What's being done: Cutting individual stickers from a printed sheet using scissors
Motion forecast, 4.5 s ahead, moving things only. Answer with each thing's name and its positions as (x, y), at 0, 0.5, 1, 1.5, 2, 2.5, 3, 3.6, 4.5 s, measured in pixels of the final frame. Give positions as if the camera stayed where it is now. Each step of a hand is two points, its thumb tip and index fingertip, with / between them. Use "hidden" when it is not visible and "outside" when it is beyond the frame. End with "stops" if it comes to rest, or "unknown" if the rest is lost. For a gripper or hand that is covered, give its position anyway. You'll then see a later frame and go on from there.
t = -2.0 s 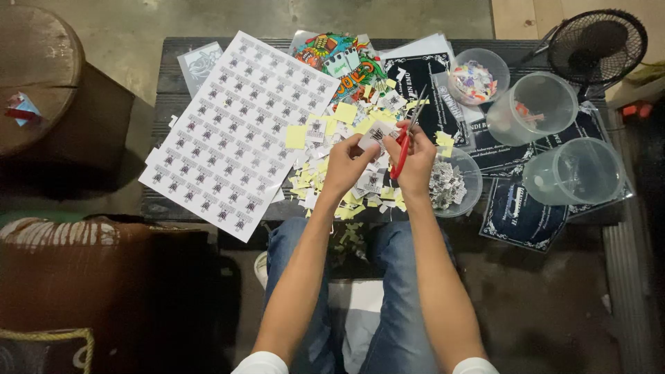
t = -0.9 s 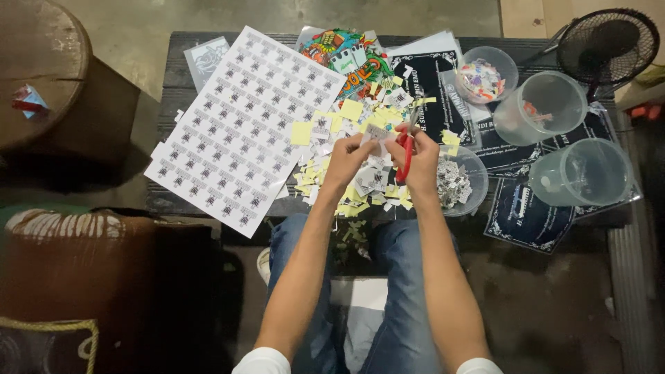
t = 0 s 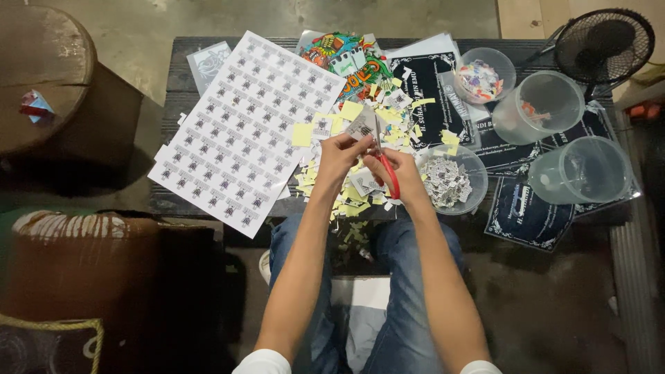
red-handled scissors: (382, 159) (417, 143) (381, 161) (371, 179) (380, 172) (387, 169) stops
small printed sticker piece: (364, 126) (387, 137) (361, 114) (360, 140) (362, 143) (371, 134) stops
left hand: (376, 137)/(367, 146) (392, 150)/(386, 159) (359, 125)/(358, 139) (359, 149)/(362, 158) (365, 160)/(372, 176) (370, 147)/(372, 161) (372, 144)/(374, 157) (362, 138)/(368, 156) (376, 149)/(371, 162)
right hand: (363, 159)/(367, 165) (392, 143)/(402, 132) (358, 175)/(364, 145) (352, 197)/(355, 174) (360, 172)/(367, 161) (368, 174)/(371, 172) (369, 172)/(374, 183) (367, 175)/(373, 187) (369, 171)/(380, 190)

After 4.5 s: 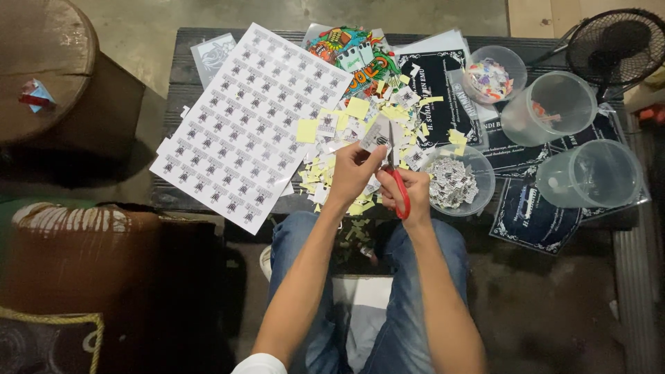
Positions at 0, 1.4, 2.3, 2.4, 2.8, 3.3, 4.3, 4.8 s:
red-handled scissors: (394, 171) (417, 152) (423, 147) (417, 151) (390, 169) stops
left hand: (383, 149)/(378, 162) (374, 153)/(376, 148) (379, 146)/(380, 159) (371, 139)/(375, 152) (372, 136)/(376, 150) (374, 141)/(376, 152) stops
right hand: (376, 171)/(386, 191) (392, 148)/(397, 145) (397, 144)/(405, 138) (393, 144)/(397, 141) (369, 178)/(376, 169) (370, 176)/(379, 180) (372, 169)/(383, 186) (370, 165)/(383, 187)

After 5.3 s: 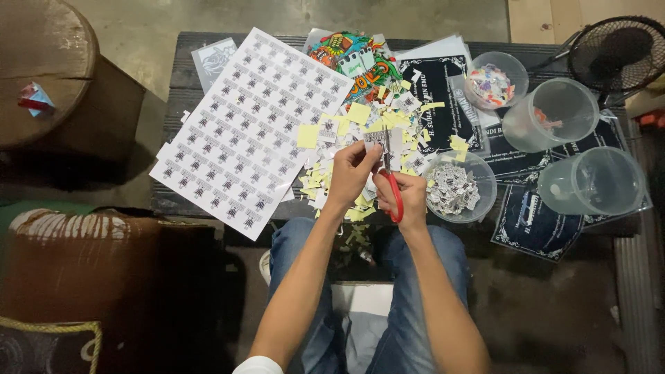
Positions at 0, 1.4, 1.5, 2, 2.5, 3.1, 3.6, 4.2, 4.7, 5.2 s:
red-handled scissors: (390, 173) (387, 174) (390, 174) (391, 173) (390, 173) (420, 161) (392, 173) stops
small printed sticker piece: (378, 143) (377, 155) (385, 155) (386, 151) (387, 146) (386, 158) (370, 155) (369, 154) (369, 155) (381, 163)
left hand: (378, 149)/(378, 162) (373, 142)/(377, 150) (379, 146)/(381, 154) (378, 149)/(382, 156) (383, 151)/(385, 159) (381, 168)/(380, 175) (371, 149)/(375, 152) (372, 149)/(376, 150) (373, 150)/(376, 150) (378, 149)/(383, 152)
right hand: (372, 176)/(385, 196) (369, 179)/(381, 194) (370, 176)/(380, 191) (372, 176)/(382, 191) (373, 173)/(384, 193) (391, 160)/(397, 153) (370, 179)/(376, 171) (368, 179)/(374, 183) (374, 184)/(376, 179) (376, 180)/(380, 187)

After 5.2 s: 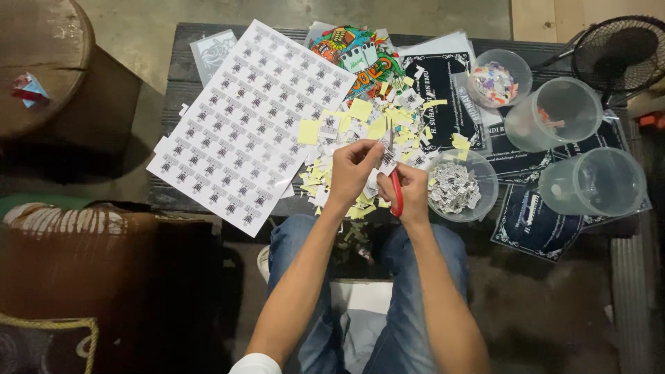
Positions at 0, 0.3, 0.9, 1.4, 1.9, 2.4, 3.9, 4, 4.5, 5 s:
red-handled scissors: (393, 169) (391, 167) (388, 169) (388, 169) (391, 167) (423, 156) (389, 167) (389, 167) (390, 167) (394, 165)
small printed sticker piece: (384, 160) (381, 162) (365, 149) (364, 149) (368, 147) (382, 157) (365, 137) (365, 138) (366, 137) (373, 141)
left hand: (382, 146)/(386, 149) (379, 144)/(382, 144) (374, 142)/(376, 143) (377, 141)/(380, 143) (377, 142)/(380, 145) (391, 156)/(387, 160) (380, 137)/(379, 156) (380, 136)/(379, 155) (377, 139)/(378, 156) (378, 148)/(377, 160)
right hand: (378, 178)/(382, 185) (378, 179)/(383, 188) (376, 181)/(383, 190) (377, 179)/(381, 189) (373, 171)/(387, 188) (396, 157)/(402, 149) (371, 174)/(373, 177) (372, 174)/(374, 179) (374, 175)/(378, 185) (377, 170)/(382, 182)

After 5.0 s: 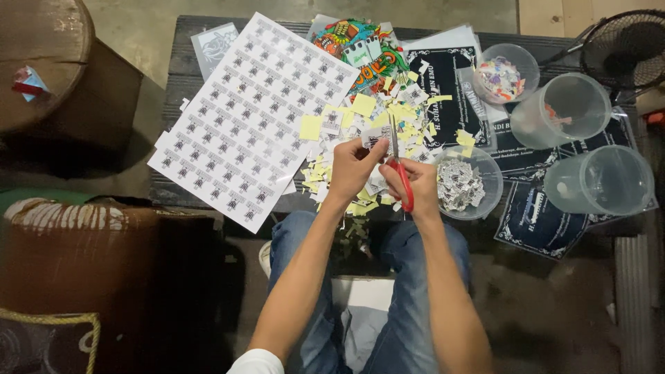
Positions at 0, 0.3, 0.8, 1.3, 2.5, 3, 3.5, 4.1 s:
red-handled scissors: (398, 163) (431, 156) (400, 166) (394, 167) (420, 160) (394, 168) stops
small printed sticker piece: (376, 138) (391, 156) (380, 149) (373, 147) (385, 141) (375, 134) stops
left hand: (381, 146)/(380, 157) (398, 163)/(389, 175) (387, 143)/(389, 153) (376, 134)/(381, 153) (385, 148)/(386, 156) (380, 143)/(380, 156) (384, 140)/(382, 157) (380, 137)/(381, 148)
right hand: (380, 168)/(386, 180) (405, 152)/(408, 146) (378, 167)/(382, 160) (375, 173)/(378, 166) (395, 158)/(400, 151) (374, 174)/(377, 172) (378, 170)/(384, 185) (376, 171)/(387, 190)

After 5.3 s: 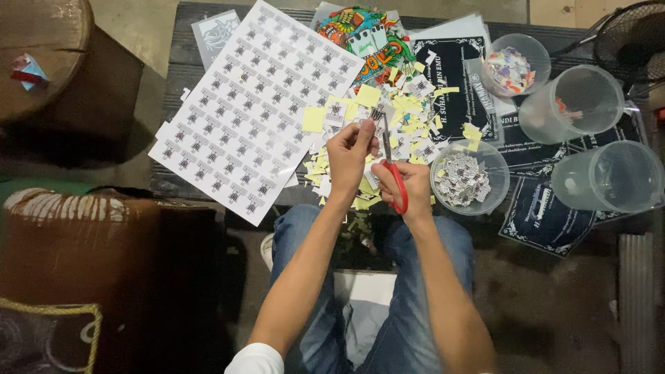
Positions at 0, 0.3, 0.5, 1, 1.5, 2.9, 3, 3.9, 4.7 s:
small printed sticker piece: (376, 115) (378, 116) (379, 118) (382, 123) (387, 121) (392, 125) stops
left hand: (371, 120)/(377, 137) (379, 125)/(381, 143) (378, 126)/(377, 149) (379, 129)/(375, 152) (378, 127)/(384, 141) (385, 134)/(386, 149) (385, 134)/(385, 150) (385, 134)/(387, 143) (387, 134)/(387, 145)
right hand: (372, 166)/(384, 184) (376, 167)/(385, 182) (379, 172)/(387, 185) (382, 177)/(389, 185) (380, 171)/(389, 184) stops

